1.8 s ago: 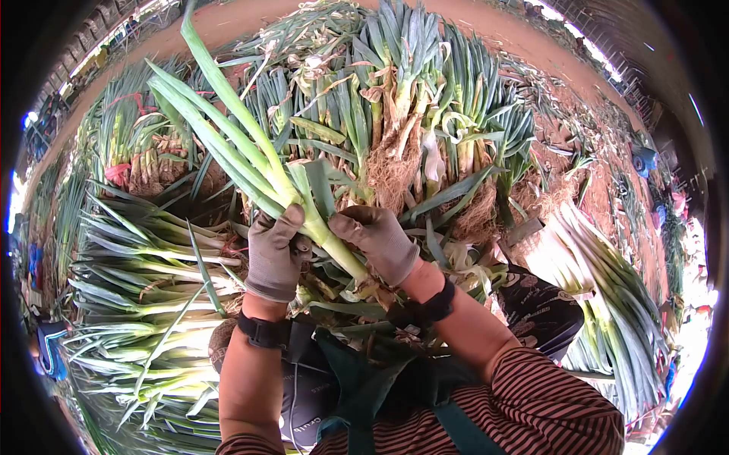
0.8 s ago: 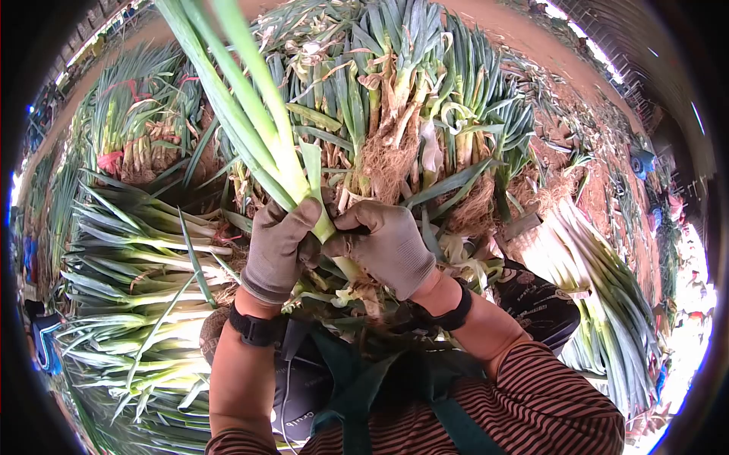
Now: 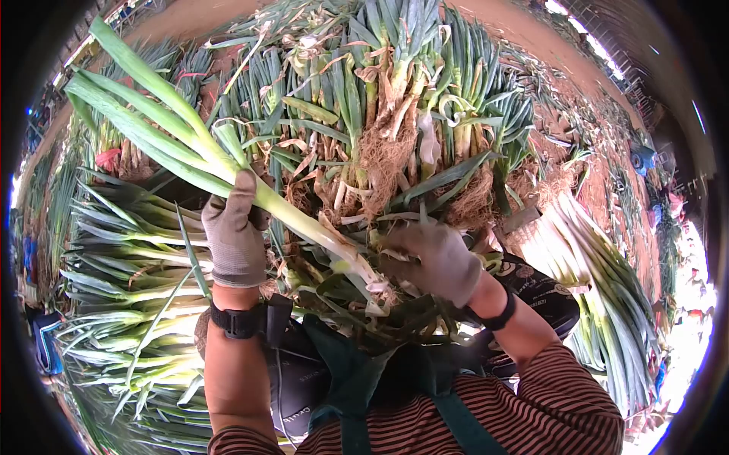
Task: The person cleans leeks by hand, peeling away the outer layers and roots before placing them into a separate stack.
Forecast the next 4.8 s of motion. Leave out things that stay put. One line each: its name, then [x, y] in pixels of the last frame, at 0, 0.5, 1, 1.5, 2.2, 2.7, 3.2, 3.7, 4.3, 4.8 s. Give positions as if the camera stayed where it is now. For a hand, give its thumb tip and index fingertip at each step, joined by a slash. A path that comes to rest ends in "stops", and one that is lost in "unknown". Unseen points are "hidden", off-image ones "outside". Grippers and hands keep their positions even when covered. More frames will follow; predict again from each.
leek with green leaves: [256, 191] [260, 198] [242, 200] [236, 214] [235, 223] [225, 223] [205, 228] [222, 240] [130, 298] [135, 313]
left hand: [244, 173]/[256, 177] [233, 181]/[267, 178] [204, 175]/[238, 169] [184, 181]/[204, 173] [190, 183]/[214, 190] [176, 186]/[198, 191] [149, 196]/[171, 195] [151, 184]/[170, 201] [91, 276]/[107, 272] [105, 302]/[106, 301]
right hand: [388, 268]/[389, 244] [327, 248]/[327, 238] [350, 219]/[331, 221] [345, 275]/[343, 247] [370, 219]/[351, 232] [344, 282]/[329, 259] [449, 308]/[449, 304] [339, 327]/[356, 320] [415, 271]/[415, 264] [374, 281]/[376, 274]

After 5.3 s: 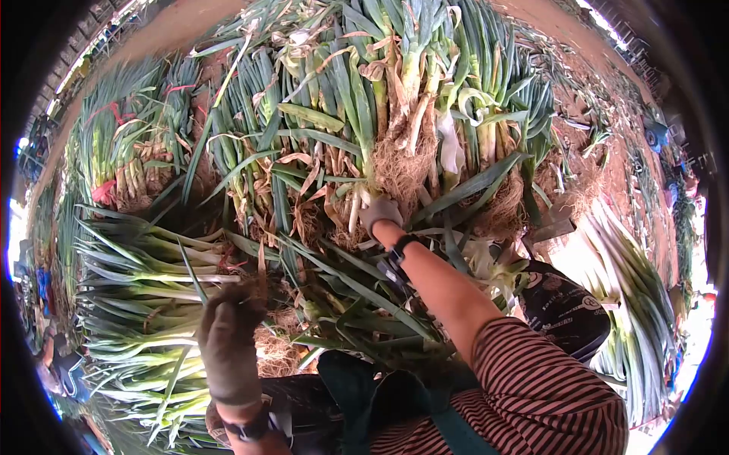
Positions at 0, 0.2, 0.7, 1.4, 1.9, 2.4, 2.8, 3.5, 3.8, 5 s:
thick leek with long green leaves: [368, 157] [356, 180] [342, 316] [348, 363] [346, 411] [283, 372] [236, 339] [301, 343] [315, 297] [281, 396]
left hand: [214, 311]/[226, 288] [226, 294]/[240, 284] [326, 303]/[338, 296] [364, 371]/[363, 350] [313, 408]/[314, 352] [247, 348]/[259, 322] [190, 336]/[199, 316] [280, 335]/[279, 313] [353, 360]/[350, 353] [273, 416]/[265, 350]
right hand: [364, 208]/[383, 203] [357, 230]/[369, 223] [375, 367]/[359, 342] [411, 403]/[421, 355] [459, 418]/[441, 374] [420, 352]/[400, 356] [511, 323]/[533, 295] [407, 379]/[414, 350] [412, 340]/[428, 310] [347, 364]/[345, 353]

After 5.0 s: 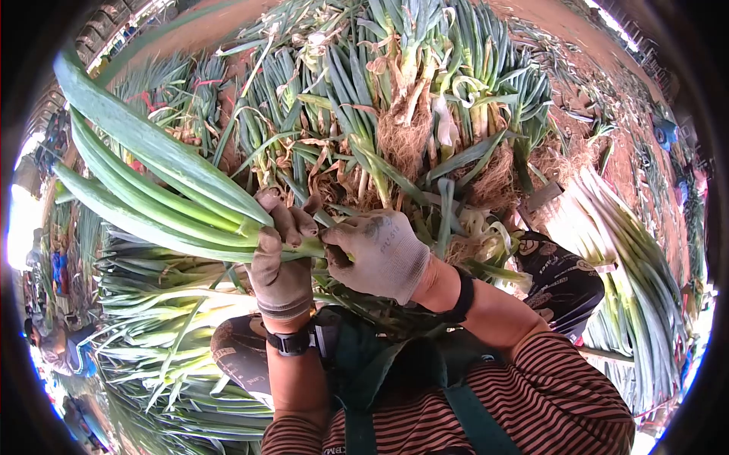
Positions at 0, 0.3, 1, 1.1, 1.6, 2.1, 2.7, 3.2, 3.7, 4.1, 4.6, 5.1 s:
thick leek with long green leaves: [279, 243] [278, 240] [260, 251] [263, 248] [237, 276] [234, 297] [249, 285] [264, 291] [274, 281] [276, 284] [254, 264] [232, 320]
left hand: [269, 235]/[276, 194] [250, 229]/[256, 191] [195, 224]/[220, 192] [207, 219]/[240, 190] [178, 230]/[198, 221] [173, 271]/[195, 263] [195, 251]/[210, 254] [209, 242]/[220, 249] [215, 237]/[228, 240] [221, 234]/[235, 238] [201, 255]/[211, 237] [193, 334]/[180, 296]
right hand: [338, 252]/[337, 240] [357, 211]/[355, 208] [378, 303]/[355, 244] [367, 307]/[340, 248] [354, 328]/[343, 360] [476, 355]/[473, 360] [394, 312]/[384, 302] [454, 319]/[455, 319] [426, 325]/[426, 310] [435, 312]/[430, 311] [483, 273]/[495, 249] [406, 312]/[391, 279]

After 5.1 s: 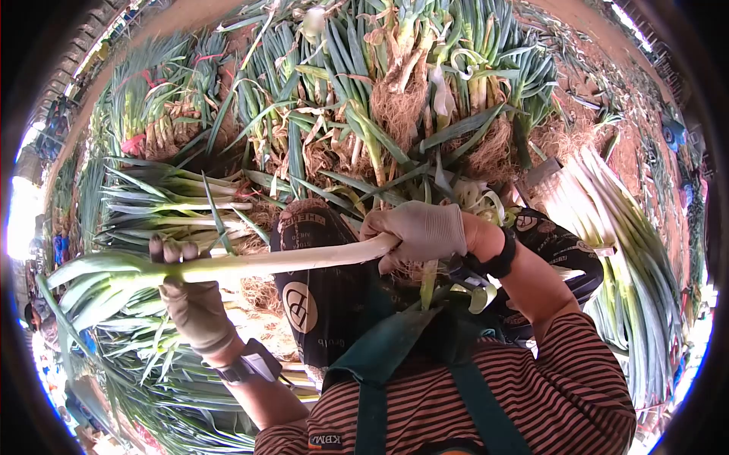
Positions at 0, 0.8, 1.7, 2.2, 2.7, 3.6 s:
thick leek with long green leaves: [205, 270] [206, 270] [219, 282] [219, 300] [221, 309] [246, 348]
left hand: [168, 283]/[160, 248] [185, 279]/[179, 261] [188, 299]/[180, 282] [188, 320]/[177, 303] [191, 337]/[170, 327] [207, 389]/[214, 390]
right hand: [384, 272]/[371, 238] [317, 228]/[325, 222] [367, 216]/[362, 196] [353, 231]/[355, 225] [353, 242]/[356, 236] [400, 198]/[403, 184]

